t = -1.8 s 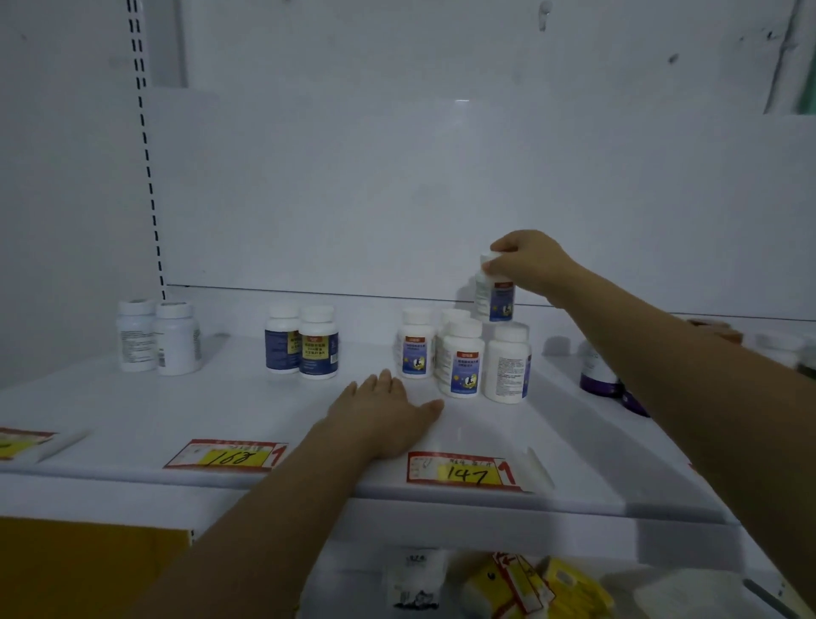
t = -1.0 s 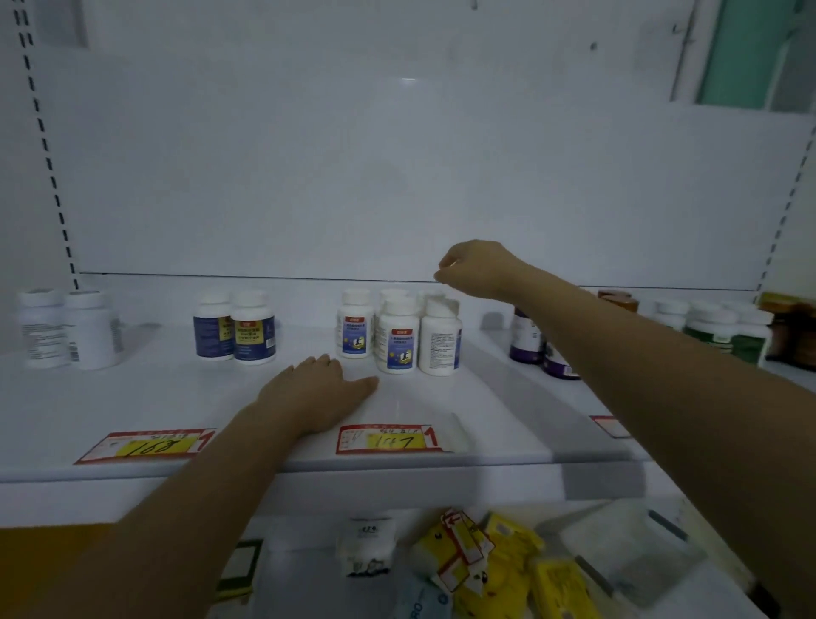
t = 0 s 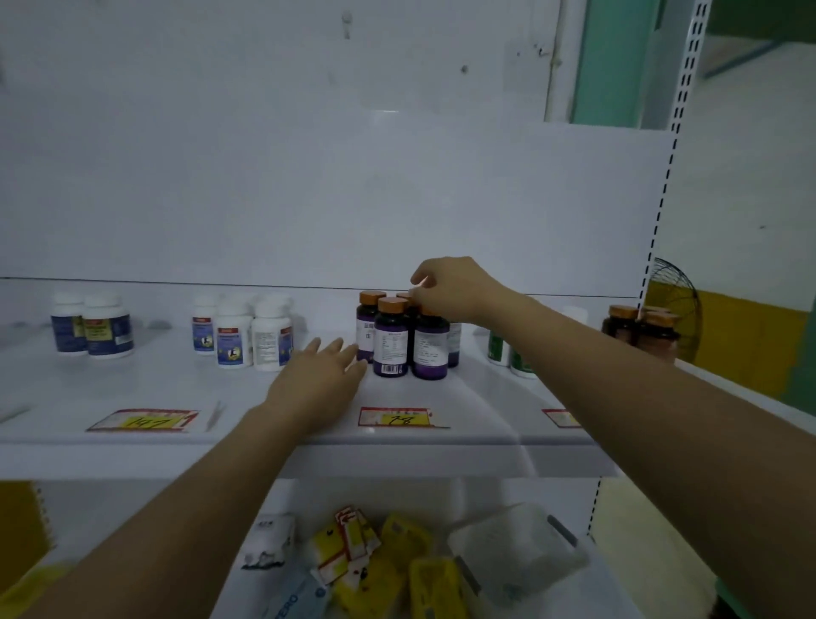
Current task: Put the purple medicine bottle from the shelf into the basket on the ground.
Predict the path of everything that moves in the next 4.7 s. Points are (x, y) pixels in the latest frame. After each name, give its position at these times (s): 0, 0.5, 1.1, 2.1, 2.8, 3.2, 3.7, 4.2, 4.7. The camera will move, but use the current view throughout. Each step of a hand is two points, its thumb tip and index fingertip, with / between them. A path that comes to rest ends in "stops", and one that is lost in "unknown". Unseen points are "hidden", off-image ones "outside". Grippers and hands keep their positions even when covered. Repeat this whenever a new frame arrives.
purple medicine bottle with orange cap: (391, 338) (390, 342) (365, 267) (373, 256) (311, 284) outside hidden outside outside
left hand: (356, 354)/(350, 331) (353, 385)/(347, 363) (387, 310)/(360, 293) (403, 292)/(354, 276) (292, 340)/(258, 332) outside unknown
right hand: (410, 287)/(411, 277) (369, 301)/(394, 296) (352, 214)/(354, 214) (372, 215)/(375, 218) (284, 254)/(289, 226) outside unknown

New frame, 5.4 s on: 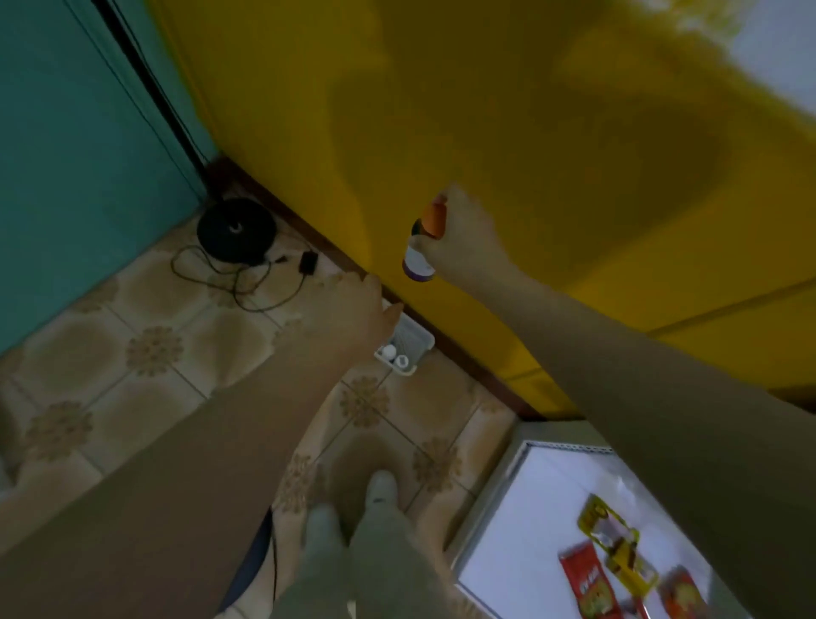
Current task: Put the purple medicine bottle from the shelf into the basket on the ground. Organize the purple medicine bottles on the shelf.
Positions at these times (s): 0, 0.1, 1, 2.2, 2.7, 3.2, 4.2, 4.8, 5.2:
purple medicine bottle with orange cap: (422, 246) (419, 257) (411, 344) (404, 347) hidden hidden hidden hidden hidden
left hand: (398, 293)/(367, 287) (392, 301)/(368, 293) (387, 380)/(378, 369) (336, 233)/(316, 233) unknown
right hand: (407, 232)/(431, 203) (406, 247)/(426, 226) (409, 346)/(412, 334) (393, 221)/(396, 193) unknown

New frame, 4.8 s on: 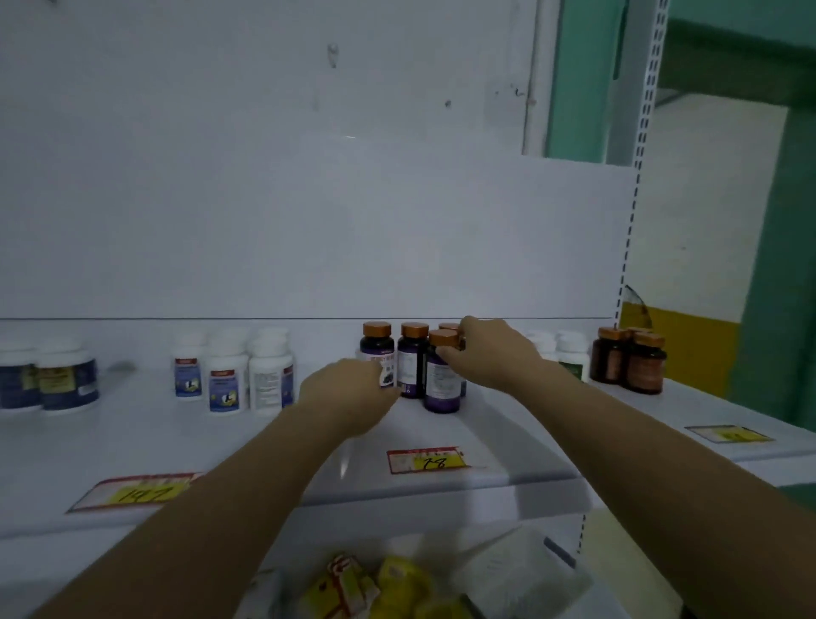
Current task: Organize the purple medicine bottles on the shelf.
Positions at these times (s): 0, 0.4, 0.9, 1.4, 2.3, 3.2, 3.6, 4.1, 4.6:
purple medicine bottle with orange cap: (442, 373) (440, 377) (419, 360) (413, 320) (404, 335) (402, 318) (369, 308) (104, 359) hidden
left hand: (400, 380)/(381, 384) (368, 446)/(365, 415) (387, 412)/(353, 386) (446, 366)/(414, 329) (413, 389)/(352, 383) (446, 349)/(413, 331) (409, 341)/(359, 322) (181, 407)/(93, 377) unknown
right hand: (440, 343)/(457, 333) (423, 333)/(444, 329) (413, 312)/(420, 302) (408, 270)/(410, 266) (379, 289)/(385, 273) (404, 268)/(397, 288) (369, 256)/(377, 277) (39, 296)/(91, 310) unknown

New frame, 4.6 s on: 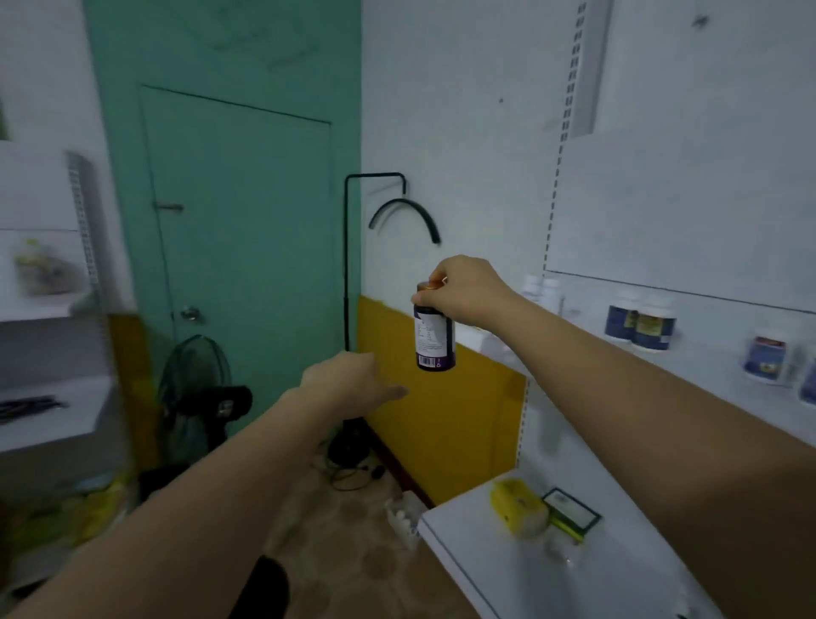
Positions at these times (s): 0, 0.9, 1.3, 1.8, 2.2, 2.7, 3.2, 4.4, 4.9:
purple medicine bottle with orange cap: (433, 331) (329, 310) (343, 301) (389, 322) (411, 369) (409, 455) (409, 511) (403, 501) (403, 501)
left hand: (412, 384)/(376, 378) (333, 341)/(316, 343) (346, 327)/(334, 329) (386, 349)/(375, 350) (400, 388)/(395, 388) (401, 464)/(397, 461) (391, 513)/(388, 509) (390, 388)/(387, 387) (392, 327)/(389, 325)
right hand: (411, 295)/(428, 294) (323, 304)/(335, 304) (343, 298)/(353, 297) (392, 325)/(401, 325) (412, 373)/(419, 372) (410, 459)/(415, 458) (409, 516)/(415, 514) (395, 377)/(403, 374) (397, 317)/(406, 314)

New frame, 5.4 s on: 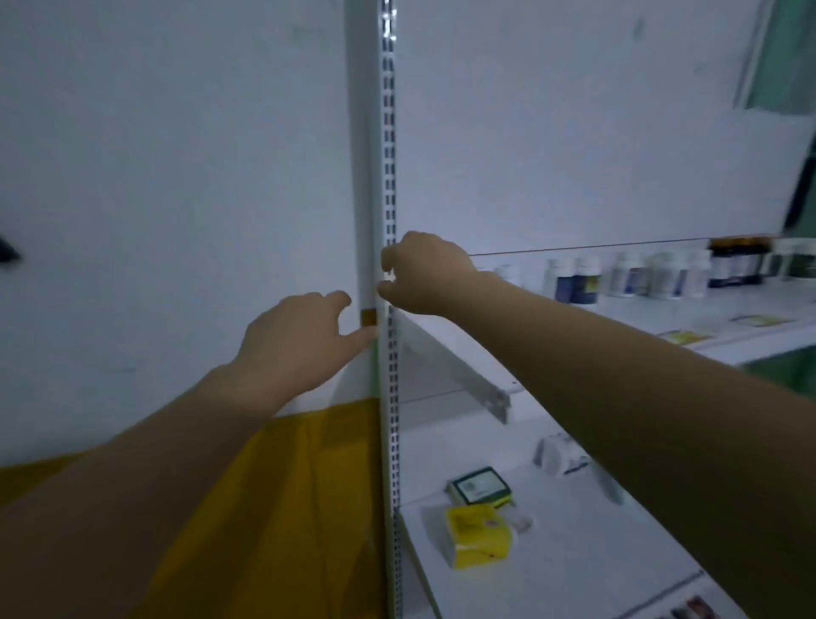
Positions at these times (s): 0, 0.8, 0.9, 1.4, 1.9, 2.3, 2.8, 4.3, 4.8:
purple medicine bottle with orange cap: (719, 263) (719, 263) (719, 263) (719, 263) (719, 263) (718, 270) (719, 254) (796, 217) (796, 222)
left hand: (382, 320)/(355, 288) outside outside outside outside/(811, 276) (773, 288)/(740, 297) (764, 292)/(717, 287) outside outside
right hand: (380, 277)/(386, 265) outside outside outside outside/(810, 223) (749, 226)/(729, 219) (755, 222)/(734, 219) outside outside

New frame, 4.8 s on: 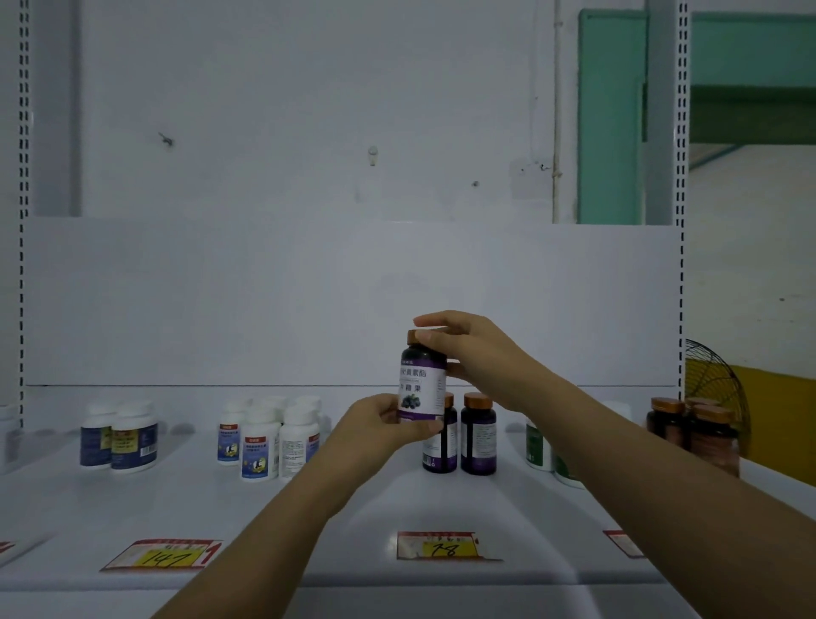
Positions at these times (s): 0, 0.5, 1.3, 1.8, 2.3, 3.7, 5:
purple medicine bottle with orange cap: (422, 379) (400, 370) (415, 375) (415, 382) (420, 383) (401, 433) (399, 410)
purple medicine bottle with orange cap: (441, 440) (441, 440) (441, 440) (441, 440) (441, 440) (441, 440) (465, 377)
left hand: (439, 414)/(425, 390) (420, 403)/(398, 375) (428, 418)/(414, 388) (436, 427)/(421, 392) (435, 418)/(413, 389) (389, 487)/(365, 460) (492, 439)/(473, 403)
right hand: (416, 333)/(411, 322) (400, 326)/(397, 318) (406, 330)/(404, 314) (410, 346)/(407, 318) (414, 332)/(412, 316) (381, 398)/(392, 383) (457, 326)/(442, 322)

